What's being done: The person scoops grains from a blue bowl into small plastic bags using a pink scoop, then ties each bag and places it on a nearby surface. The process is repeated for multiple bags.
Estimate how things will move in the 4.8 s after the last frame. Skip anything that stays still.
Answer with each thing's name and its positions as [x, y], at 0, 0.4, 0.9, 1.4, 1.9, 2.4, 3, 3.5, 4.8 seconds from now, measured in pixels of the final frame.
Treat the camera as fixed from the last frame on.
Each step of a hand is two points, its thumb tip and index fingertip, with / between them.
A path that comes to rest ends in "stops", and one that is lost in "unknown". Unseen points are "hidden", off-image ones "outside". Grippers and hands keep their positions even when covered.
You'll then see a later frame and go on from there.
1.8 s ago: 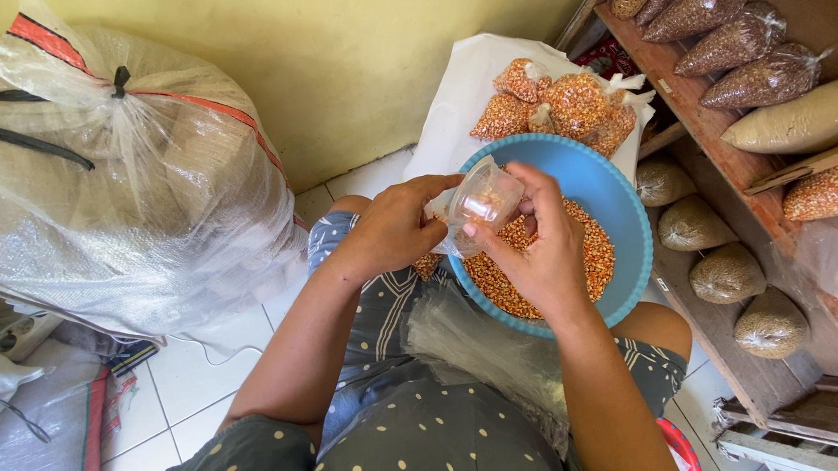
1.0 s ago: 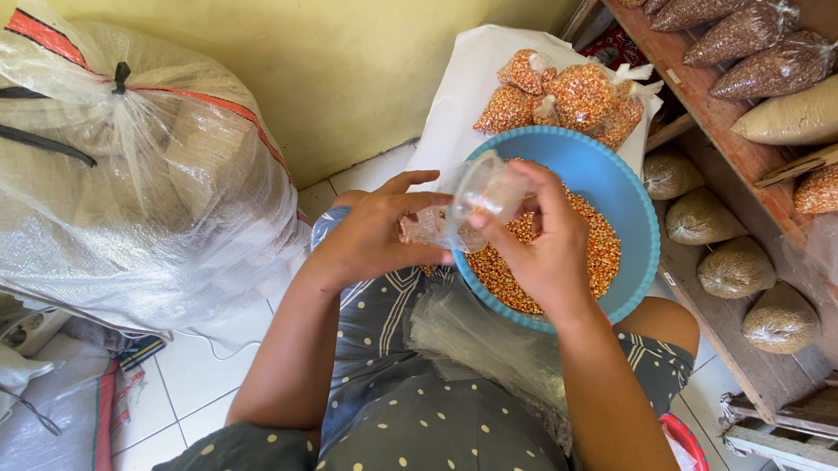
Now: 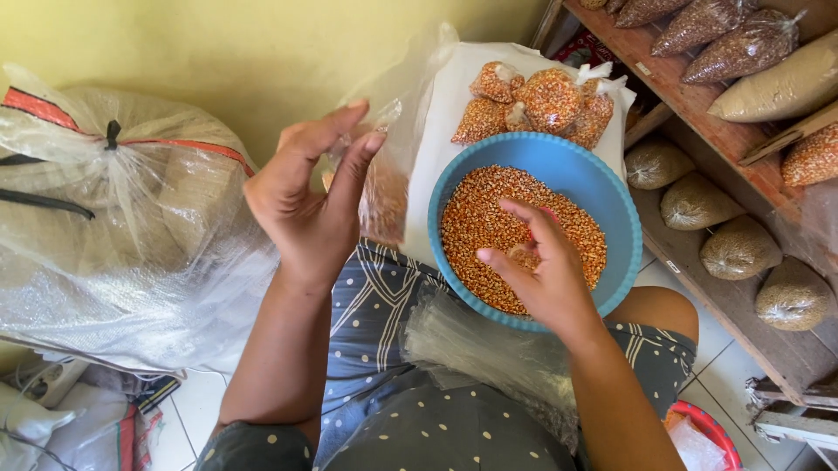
small clear plastic bag of corn: [384, 190] [480, 310] [482, 289] [506, 303] [507, 306] [508, 308] [491, 318] [501, 269] [507, 401]
left hand: [382, 139]/[358, 116] [514, 241]/[502, 189] [520, 336]/[522, 325] [536, 313]/[521, 300] [529, 302]/[521, 297] [529, 305]/[521, 302] [532, 318]/[528, 298] [497, 295]/[531, 326] [495, 395]/[525, 377]
right hand: [487, 254]/[502, 202] [456, 281]/[458, 272] [474, 270]/[465, 253] [561, 223]/[557, 215] [532, 262]/[584, 195] [606, 261]/[659, 192] [544, 305]/[535, 298] [528, 286]/[511, 295] [560, 324]/[547, 340]

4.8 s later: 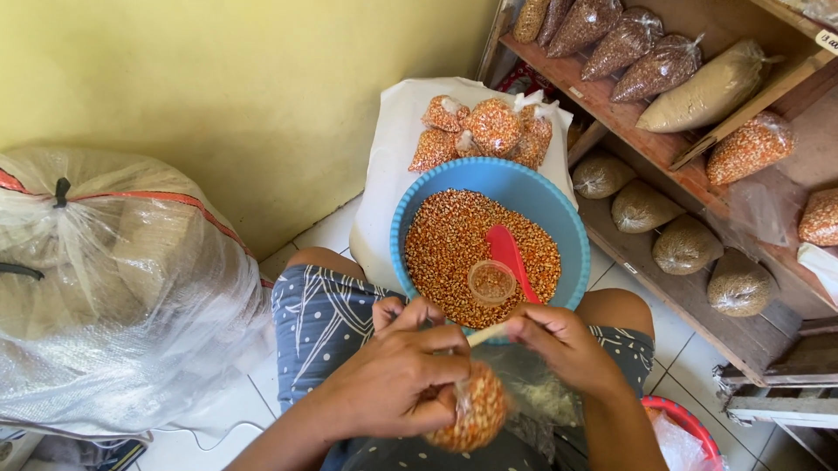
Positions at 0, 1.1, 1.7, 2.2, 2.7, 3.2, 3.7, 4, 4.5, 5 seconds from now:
small clear plastic bag of corn: [467, 403] [447, 303] [442, 318] [445, 299] [445, 311] [441, 314] [442, 307] [445, 295] [452, 290] [472, 286]
left hand: [451, 395]/[479, 376] [453, 332]/[467, 338] [449, 342]/[444, 363] [461, 341]/[457, 351] [457, 376]/[463, 371] [448, 366]/[451, 368] [455, 358]/[460, 358] [464, 352]/[454, 321] [460, 341]/[463, 331] [483, 305]/[493, 298]
right hand: [512, 326]/[503, 343] [464, 346]/[462, 347] [474, 362]/[445, 356] [469, 351]/[460, 344] [468, 361]/[456, 359] [448, 368]/[445, 371] [461, 376]/[458, 359] [473, 361]/[464, 349] [457, 372]/[465, 300] [455, 371]/[444, 292]

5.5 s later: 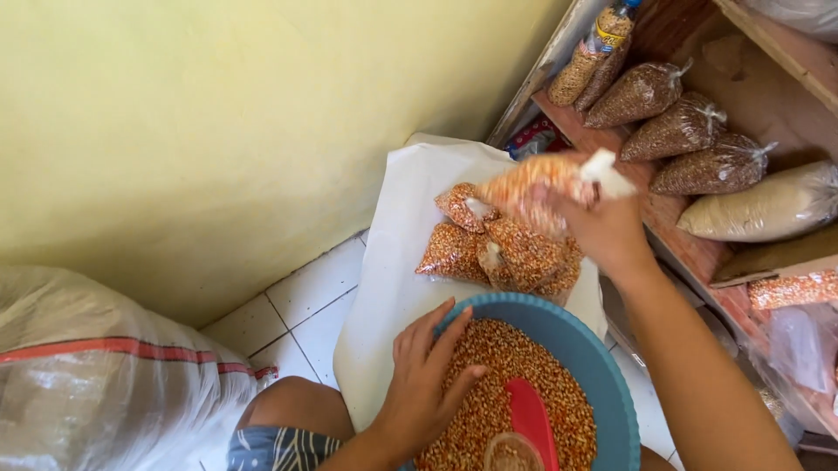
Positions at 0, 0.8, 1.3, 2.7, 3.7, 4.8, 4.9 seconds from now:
small clear plastic cup: [512, 455] [512, 455] [512, 455] [474, 310] stops
pink plastic scoop: [532, 419] [532, 419] [532, 419] [505, 314] [535, 277] [533, 323] [507, 333]
small clear plastic bag of corn: [543, 186] [497, 161] [466, 134] stops
left hand: [481, 366]/[467, 310] [503, 367]/[494, 329] [478, 278]/[469, 242] [473, 335]/[472, 273] [471, 327]/[465, 271] stops
right hand: [540, 194]/[555, 176] [531, 194]/[512, 157] [525, 407]/[502, 338] [515, 323]/[512, 294] [555, 301]/[561, 268] [565, 343]/[553, 316] [526, 342]/[513, 328]

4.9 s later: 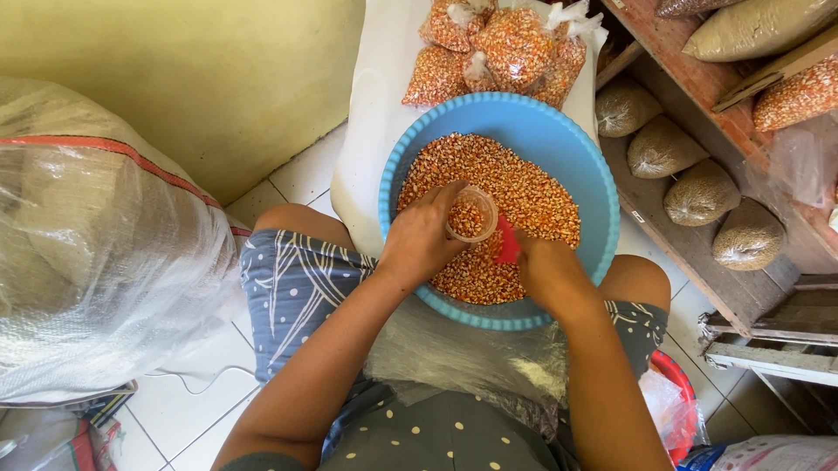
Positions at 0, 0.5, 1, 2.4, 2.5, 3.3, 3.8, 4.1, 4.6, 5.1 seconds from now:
pink plastic scoop: [508, 243] [551, 205] [514, 217] [514, 227] [533, 214] [541, 232] [537, 225] [540, 203] [490, 242] [548, 194]
right hand: [525, 259]/[511, 246] [577, 234]/[580, 200] [533, 242]/[527, 226] [528, 250]/[519, 222] [550, 245]/[548, 210] [575, 254]/[566, 228] [558, 253]/[550, 222] [569, 237]/[567, 199] [500, 252]/[488, 238] [574, 227]/[576, 190]

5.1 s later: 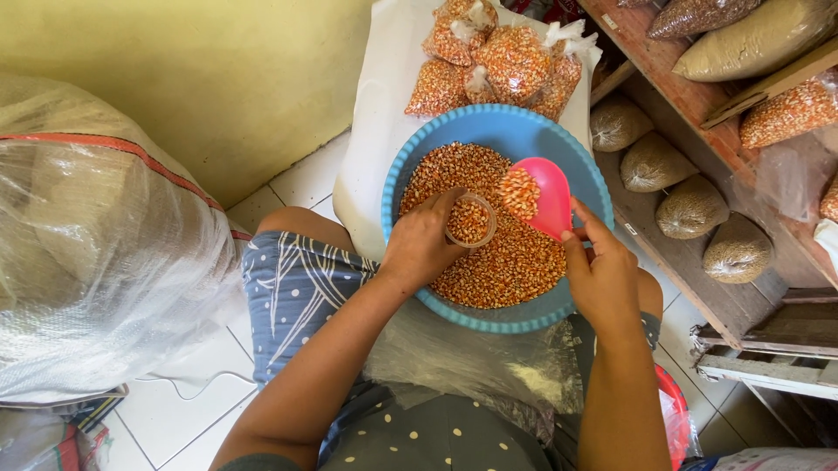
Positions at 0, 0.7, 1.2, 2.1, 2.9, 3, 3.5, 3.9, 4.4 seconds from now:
pink plastic scoop: [547, 203] [495, 245] [541, 202] [525, 216] [522, 211] [495, 215] [541, 210] [510, 223] [543, 206]
left hand: [464, 248]/[460, 192] [466, 251]/[463, 191] [465, 249]/[460, 190] [467, 249]/[452, 169] [476, 257]/[461, 170] [476, 259]/[460, 172] [472, 260]/[465, 168] [478, 258]/[468, 163] [475, 263]/[474, 198]
right hand: [572, 235]/[574, 199] [506, 252]/[496, 224] [567, 241]/[570, 202] [541, 256]/[552, 215] [539, 250]/[548, 208] [512, 257]/[517, 209] [550, 249]/[565, 208] [534, 266]/[538, 229] [557, 244]/[570, 213]

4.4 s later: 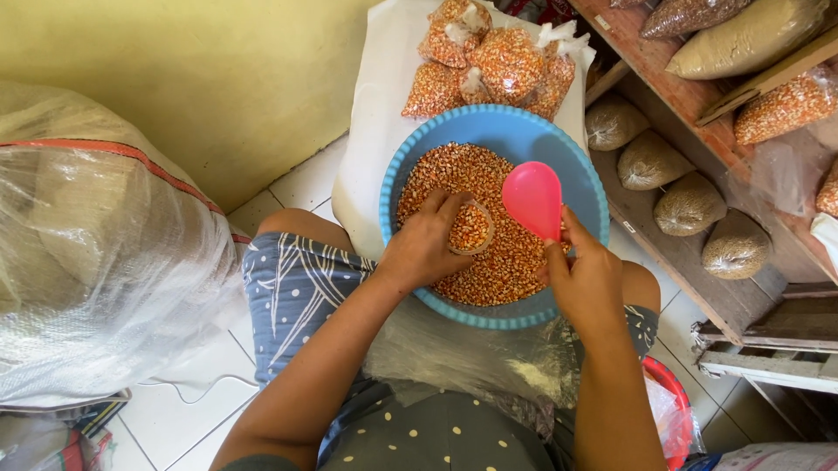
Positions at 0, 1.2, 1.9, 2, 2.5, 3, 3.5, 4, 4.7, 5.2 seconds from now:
small clear plastic cup: [469, 228] [460, 234] [476, 230] [476, 230] [476, 230] [476, 230] [469, 241] [464, 248] [488, 274] [489, 257]
pink plastic scoop: [538, 205] [525, 221] stops
empty clear plastic bag: hidden [470, 350] [508, 307] [516, 314] [504, 346] [415, 296] [405, 182] [464, 180] [469, 179] [458, 179]
left hand: [471, 263]/[469, 199] [480, 222]/[472, 194] [514, 301]/[528, 241] [517, 311]/[536, 257] [499, 323]/[481, 329] [370, 283]/[408, 237] [377, 245]/[374, 201] [422, 231]/[443, 183] [467, 256]/[485, 234] [455, 265]/[485, 227]
right hand: [552, 243]/[565, 212] [428, 339]/[424, 334] [518, 326]/[558, 269] [533, 310]/[560, 270] [547, 328]/[544, 323] [455, 319]/[452, 294] [452, 269]/[463, 219] [449, 270]/[480, 222] [473, 312]/[490, 242] [468, 284]/[508, 232]

